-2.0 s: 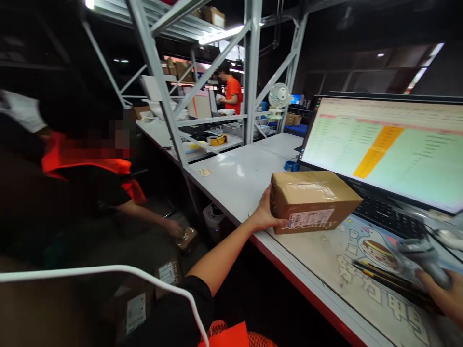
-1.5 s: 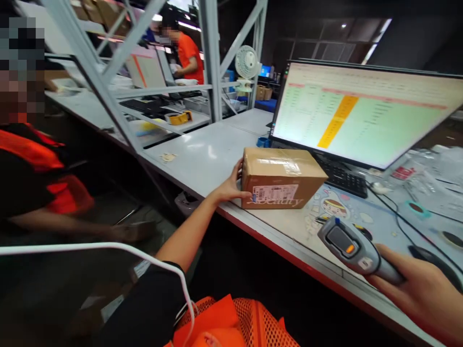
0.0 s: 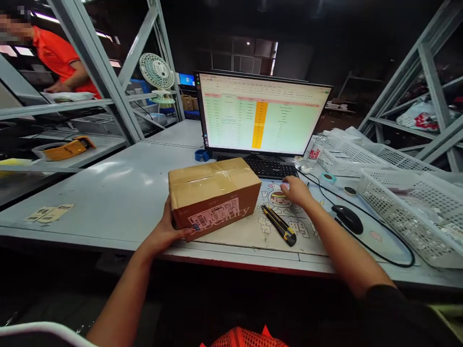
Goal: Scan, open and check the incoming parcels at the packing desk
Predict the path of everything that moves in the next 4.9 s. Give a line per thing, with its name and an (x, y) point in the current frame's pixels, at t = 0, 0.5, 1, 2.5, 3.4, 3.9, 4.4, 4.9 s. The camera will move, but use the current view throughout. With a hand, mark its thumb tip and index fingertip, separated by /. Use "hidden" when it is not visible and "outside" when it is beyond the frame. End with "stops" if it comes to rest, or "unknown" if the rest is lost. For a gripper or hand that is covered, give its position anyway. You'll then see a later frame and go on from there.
grey barcode scanner: hidden hidden (318, 207) (258, 277) (310, 205) (315, 208) stops
right hand: (280, 187)/(281, 185) (266, 174)/(270, 169) (256, 172)/(261, 166) (268, 299)/(257, 270) (298, 187)/(305, 182) (272, 180)/(280, 178) (264, 180)/(276, 171) (266, 184)/(275, 173)

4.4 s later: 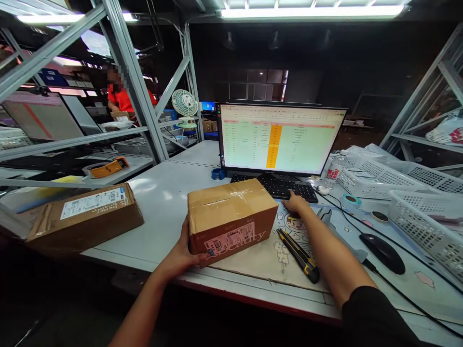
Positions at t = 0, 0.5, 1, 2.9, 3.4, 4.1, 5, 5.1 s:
brown taped cardboard box with white lettering: (229, 219) (227, 219) (231, 220) (238, 216) (226, 226) (225, 231) (211, 237) (222, 240)
black and yellow utility knife: (298, 254) (298, 254) (301, 257) hidden (294, 219) (290, 219) (293, 214) (293, 213)
right hand: (279, 200)/(292, 191) (282, 205)/(291, 192) (282, 241)/(287, 234) unknown

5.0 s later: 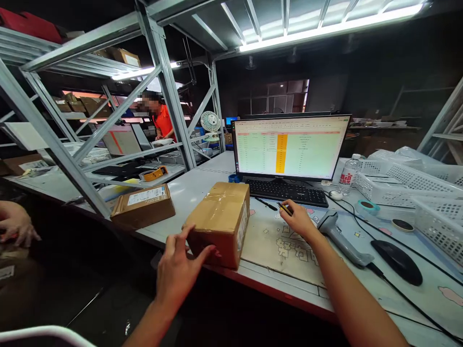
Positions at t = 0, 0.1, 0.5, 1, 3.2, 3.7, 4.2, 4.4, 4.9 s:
brown taped cardboard box with white lettering: (220, 223) (227, 224) (258, 226) (242, 223) (238, 225) (238, 225) (238, 225) (237, 223) (244, 226)
black and yellow utility knife: (288, 209) (289, 209) (314, 215) (289, 208) (306, 243) (322, 248) (280, 206) (223, 196) (228, 191)
left hand: (207, 245)/(193, 223) (223, 261)/(212, 233) (272, 208)/(275, 187) (251, 196)/(240, 192) unknown
right hand: (280, 211)/(281, 209) (281, 210)/(282, 208) (301, 201)/(300, 200) (283, 208)/(277, 200) (303, 236)/(308, 232) (317, 232)/(324, 226) (283, 210)/(286, 191) (242, 198)/(233, 191) (222, 199)/(222, 200)

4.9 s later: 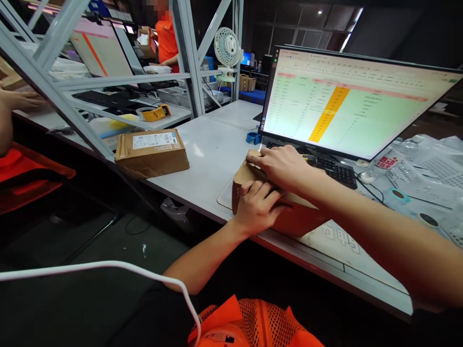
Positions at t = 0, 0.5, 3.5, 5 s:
brown taped cardboard box with white lettering: (281, 198) (282, 194) (303, 192) (289, 193)
black and yellow utility knife: (300, 159) (369, 173) (368, 229) (368, 229)
left hand: (290, 204)/(284, 192) (292, 203)/(288, 190) (282, 190)/(279, 180) (294, 153)/(277, 162)
right hand: (260, 162)/(257, 163) (320, 181)/(309, 183) unknown

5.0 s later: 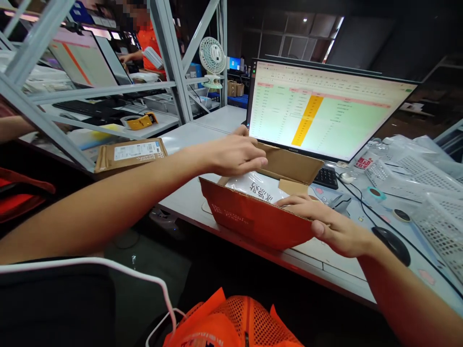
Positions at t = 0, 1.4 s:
left hand: (263, 163)/(251, 171) (214, 177)/(220, 168)
right hand: (309, 230)/(272, 220) (318, 168)/(313, 170)

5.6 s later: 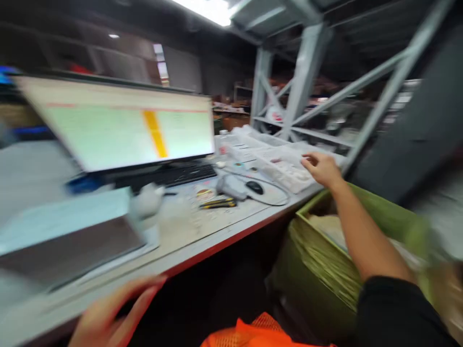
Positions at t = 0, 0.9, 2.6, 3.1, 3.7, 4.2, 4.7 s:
grey barcode scanner: (231, 188) (224, 187) (216, 186) stops
pale blue product box: (72, 241) (71, 261) hidden hidden hidden hidden hidden
pale blue product box: hidden (81, 223) (81, 223) (81, 223) (81, 223) (78, 221) (89, 212)
right hand: (301, 162)/(301, 159) (219, 188)/(223, 181) (215, 190)/(220, 188) (216, 195)/(219, 190) stops

